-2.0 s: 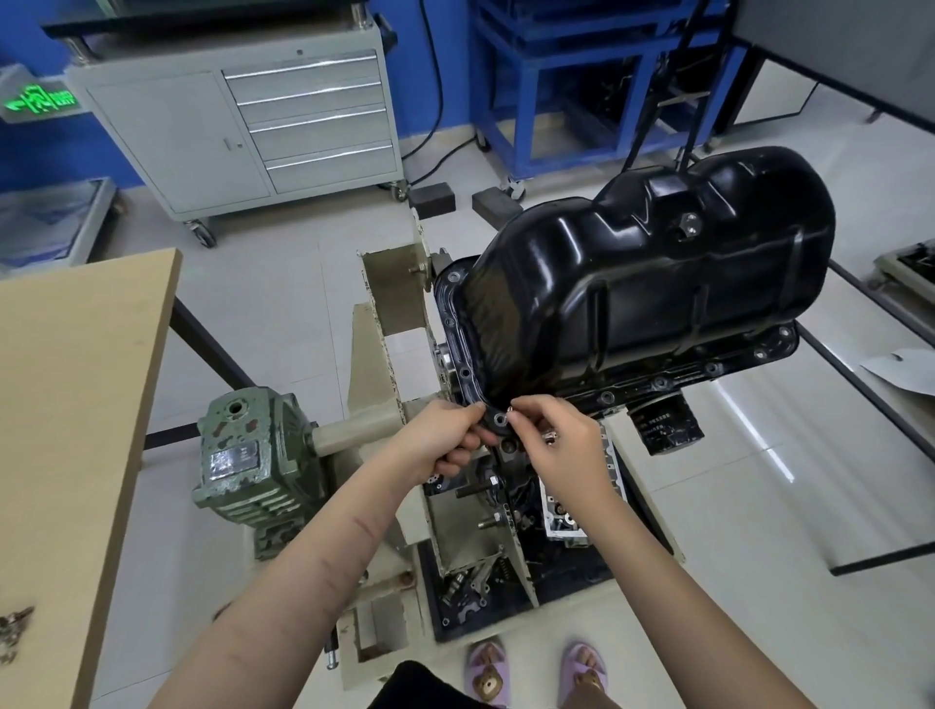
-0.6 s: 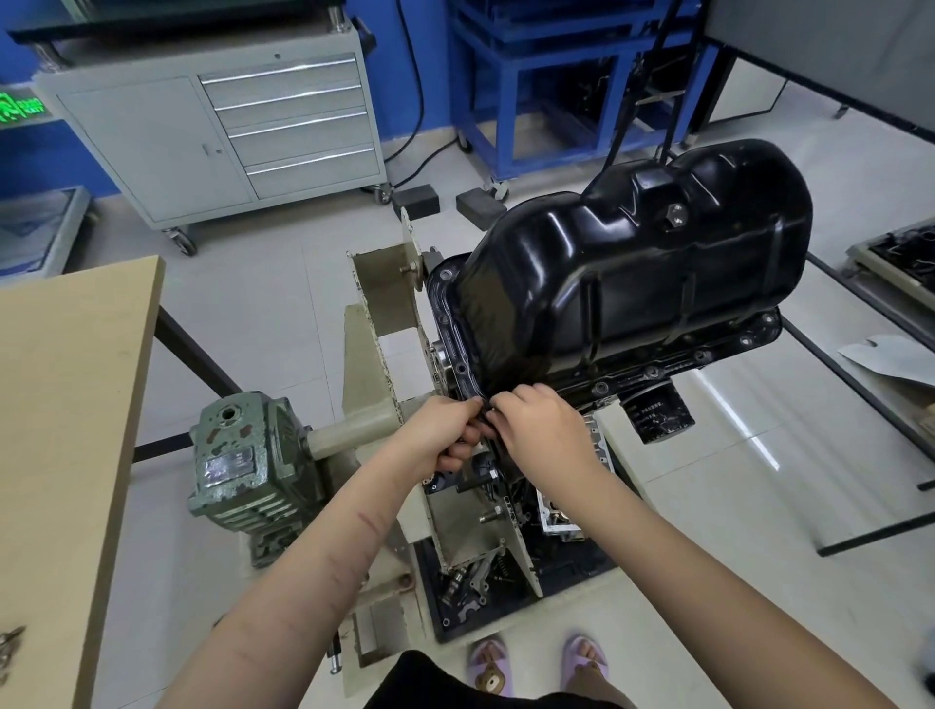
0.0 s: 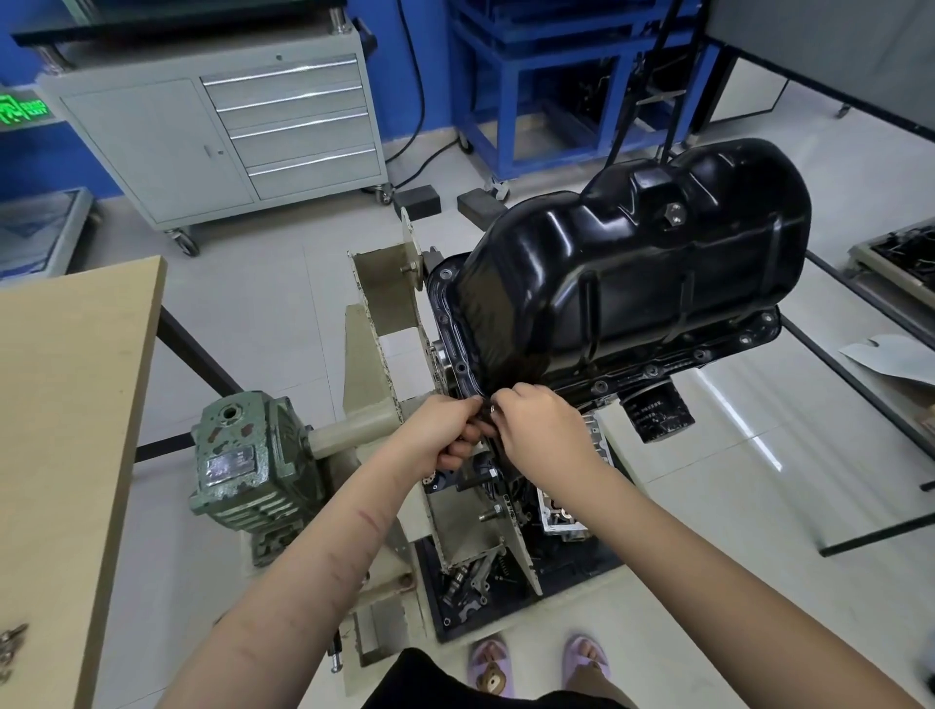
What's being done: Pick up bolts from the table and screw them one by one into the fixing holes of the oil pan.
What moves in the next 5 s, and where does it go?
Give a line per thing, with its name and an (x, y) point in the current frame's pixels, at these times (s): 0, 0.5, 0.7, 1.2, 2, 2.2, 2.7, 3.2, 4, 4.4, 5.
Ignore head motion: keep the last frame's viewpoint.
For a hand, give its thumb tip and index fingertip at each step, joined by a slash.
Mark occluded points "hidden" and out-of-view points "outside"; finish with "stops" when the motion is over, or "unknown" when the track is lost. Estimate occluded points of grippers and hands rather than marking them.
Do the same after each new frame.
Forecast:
left hand: (479, 394)/(489, 429) (481, 395)/(487, 428) (480, 396)/(481, 426) (482, 396)/(479, 424) (481, 396)/(487, 428) (480, 396)/(488, 430) (483, 395)/(481, 426) (481, 399)/(477, 423) (480, 401)/(475, 420) stops
right hand: (489, 400)/(496, 393) (491, 409)/(495, 401) (498, 413)/(493, 401) (494, 421)/(501, 406) (500, 402)/(493, 394) (499, 399)/(496, 391) (501, 403)/(490, 392) (499, 408)/(485, 395) (498, 408)/(482, 388) (501, 416)/(482, 397) (492, 429)/(499, 411)

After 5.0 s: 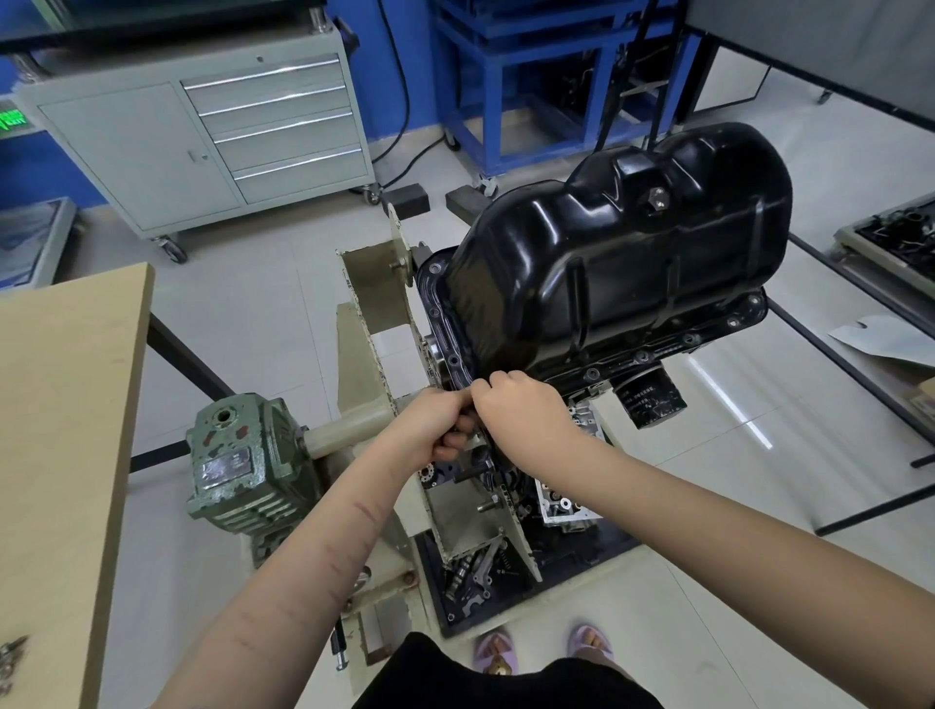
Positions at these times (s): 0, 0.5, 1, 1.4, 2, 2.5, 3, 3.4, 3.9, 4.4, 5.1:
handful of metal bolts: hidden hidden hidden hidden hidden hidden hidden hidden (556, 442) (581, 432) (578, 421)
left hand: (474, 395)/(464, 409) (474, 393)/(470, 414) (472, 396)/(466, 411) (476, 387)/(474, 415) (477, 385)/(476, 417) (475, 386)/(473, 414) (472, 390)/(486, 424) (472, 387)/(487, 424) (531, 392)/(599, 412) (547, 394)/(625, 397) (582, 385)/(603, 391)
right hand: (487, 419)/(493, 401) (504, 453)/(504, 428) (494, 412)/(489, 394) (487, 428)/(502, 408) (495, 393)/(492, 382) (495, 389)/(481, 378) (561, 383)/(561, 363) (665, 335)/(706, 303) (596, 430)/(575, 404) (599, 439)/(588, 422) (646, 374)/(657, 379)

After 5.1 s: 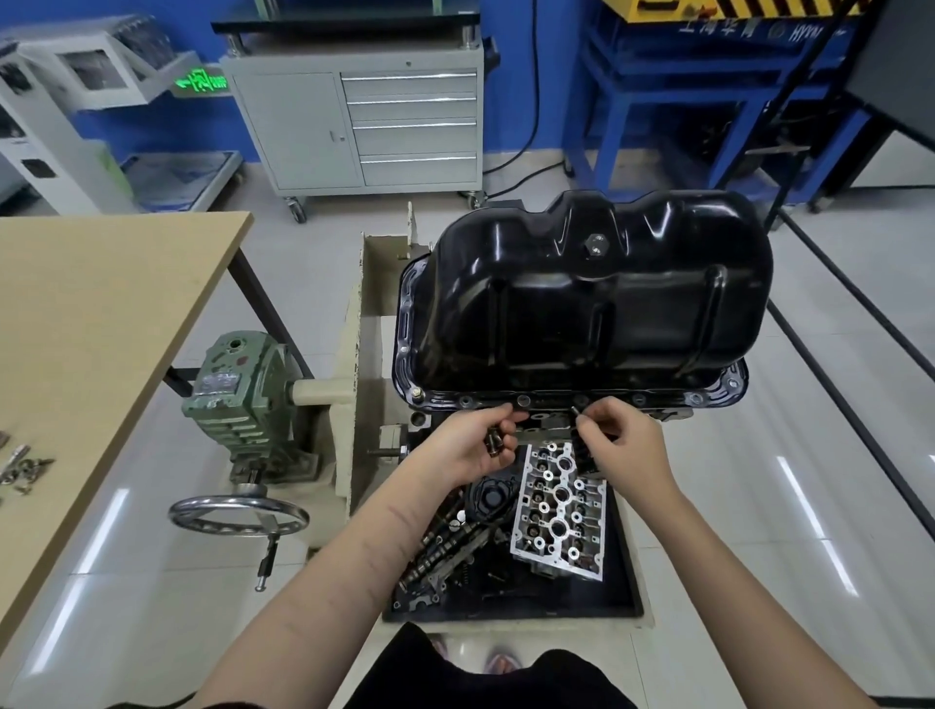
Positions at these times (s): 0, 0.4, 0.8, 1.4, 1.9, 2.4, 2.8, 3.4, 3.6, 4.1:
brass-colored flange bolt: (579, 412) (576, 413) (577, 411) (574, 415) (577, 414) (541, 392) (496, 399) (476, 395) (470, 397) (458, 399)
left hand: (511, 409)/(527, 420) (510, 406)/(529, 417) (509, 404)/(528, 415) (508, 406)/(527, 416) (513, 407)/(528, 415) (511, 406)/(529, 415) (508, 418)/(510, 416) (502, 420)/(510, 423) (506, 423)/(515, 419) (495, 412)/(509, 405)
right hand: (577, 418)/(576, 424) (579, 421)/(578, 425) (580, 418)/(580, 421) (578, 423)/(576, 424) (581, 422)/(581, 424) (544, 403)/(541, 392) (503, 400)/(496, 383) (475, 389)/(471, 377) (473, 388)/(464, 376) (468, 457)/(470, 430)

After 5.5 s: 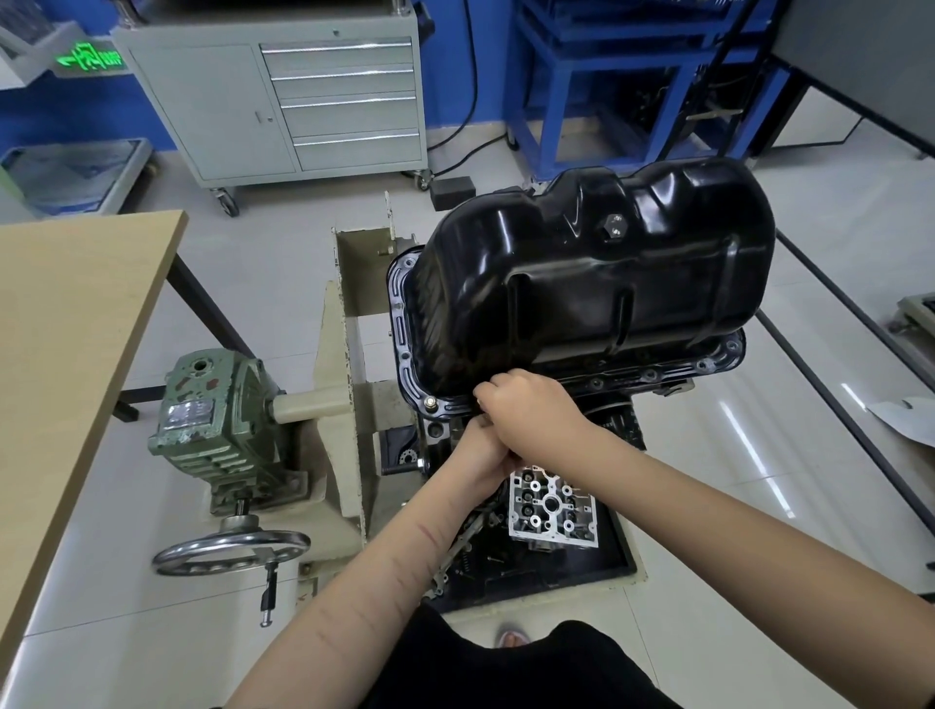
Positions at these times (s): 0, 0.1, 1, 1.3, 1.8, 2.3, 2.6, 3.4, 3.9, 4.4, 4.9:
brass-colored flange bolt: hidden hidden hidden hidden hidden hidden (563, 407) (610, 377) (597, 379) (608, 376) (594, 375)
handful of metal bolts: hidden hidden hidden hidden (518, 441) (545, 449) (547, 450) (542, 437) (570, 423) stops
left hand: (522, 418)/(537, 408) (520, 415)/(536, 407) (520, 413)/(538, 403) (526, 413)/(539, 402) (532, 397)/(543, 414) (539, 394)/(583, 420) (561, 401)/(584, 419) (557, 394)/(576, 411) (580, 388)/(607, 403) stops
right hand: (488, 410)/(489, 401) (488, 407)/(493, 397) (484, 408)/(491, 394) (495, 401)/(481, 382) (546, 383)/(541, 372) (558, 464)/(562, 454) (576, 418)/(567, 405) (612, 376)/(607, 365) (601, 381)/(597, 374) (614, 378)/(608, 370) (592, 370)/(600, 368)

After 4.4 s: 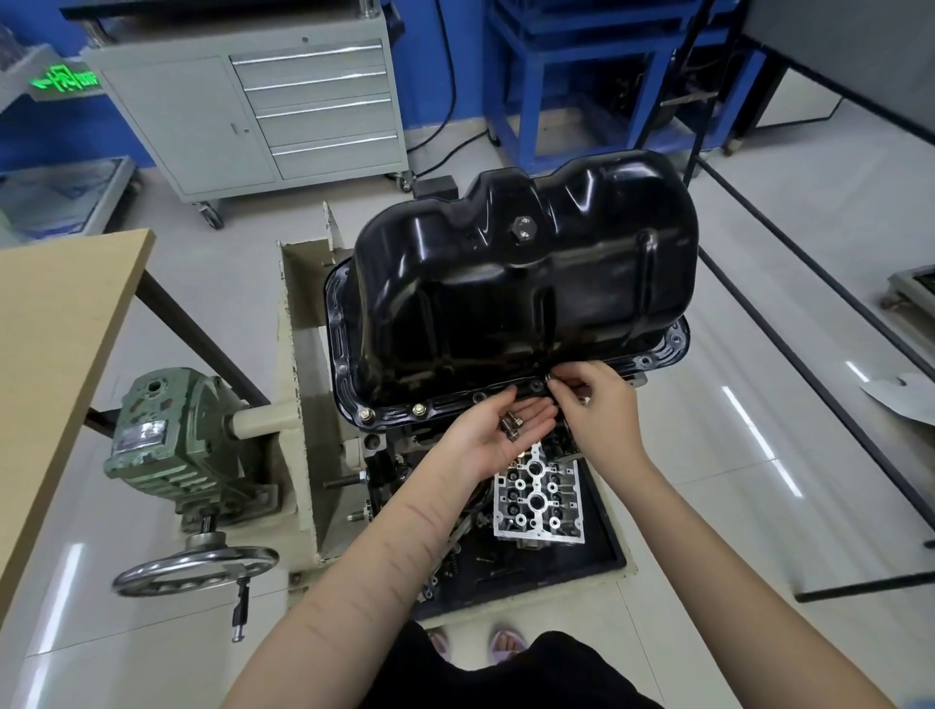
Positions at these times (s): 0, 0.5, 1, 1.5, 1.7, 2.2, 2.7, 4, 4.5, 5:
handful of metal bolts: (511, 425) (509, 427) (509, 427) (509, 426) (510, 426) (508, 425) (512, 427) (578, 407) stops
left hand: (521, 390)/(545, 404) (521, 392)/(541, 404) (521, 391)/(541, 404) (522, 390)/(541, 404) (521, 390)/(540, 401) (521, 388)/(543, 405) (525, 388)/(550, 411) (586, 379)/(611, 384) (588, 377)/(606, 384) (590, 384)/(614, 391)
right hand: (553, 380)/(548, 371) (531, 373)/(543, 369) (534, 375)/(545, 375) (524, 374)/(549, 379) (529, 377)/(545, 373) (533, 375)/(550, 381) (507, 441)/(520, 433) (601, 372)/(598, 363) (596, 377)/(594, 371) (605, 365)/(598, 356)

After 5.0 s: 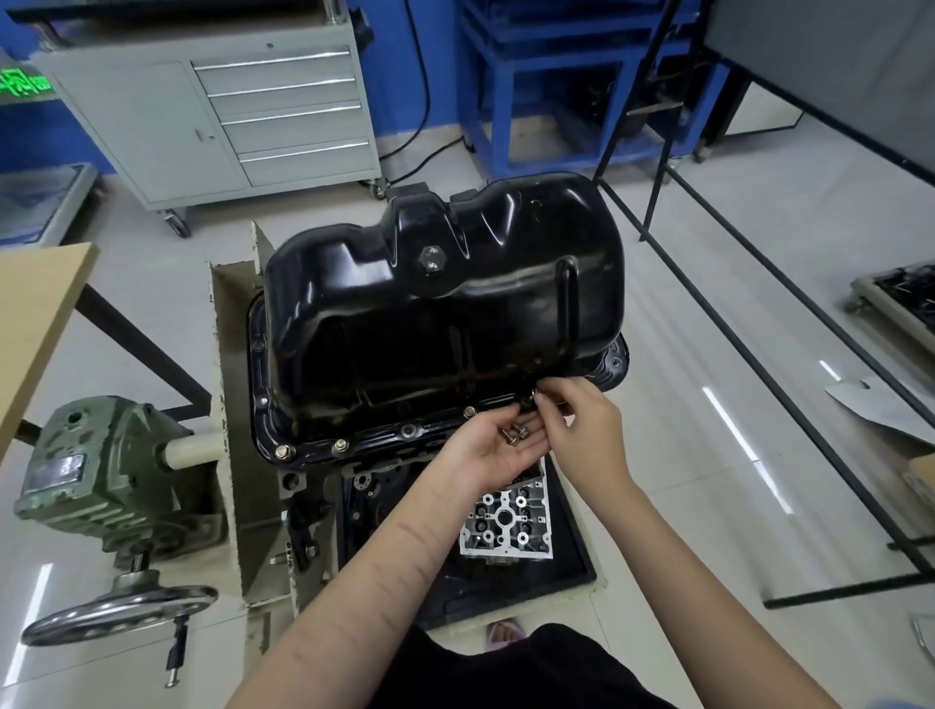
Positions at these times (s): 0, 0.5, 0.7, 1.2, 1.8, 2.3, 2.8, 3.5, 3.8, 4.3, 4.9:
handful of metal bolts: (514, 433) (513, 433) (515, 432) (514, 432) (514, 431) (514, 432) (514, 431) (514, 431) (515, 432) (520, 440) (569, 435)
left hand: (527, 412)/(549, 421) (522, 409)/(539, 416) (526, 408)/(540, 414) (526, 407)/(543, 414) (519, 407)/(542, 412) (520, 406)/(545, 411) (520, 405)/(545, 415) (522, 406)/(548, 415) (520, 396)/(551, 416) (524, 398)/(568, 416) (575, 404)/(611, 411)
right hand: (541, 393)/(534, 383) (530, 401)/(530, 394) (523, 399)/(539, 400) (522, 396)/(538, 397) (515, 393)/(535, 393) (522, 397)/(537, 403) (521, 393)/(539, 395) (526, 396)/(534, 397) (535, 421)/(543, 411) (531, 444)/(533, 436) (575, 424)/(573, 416)

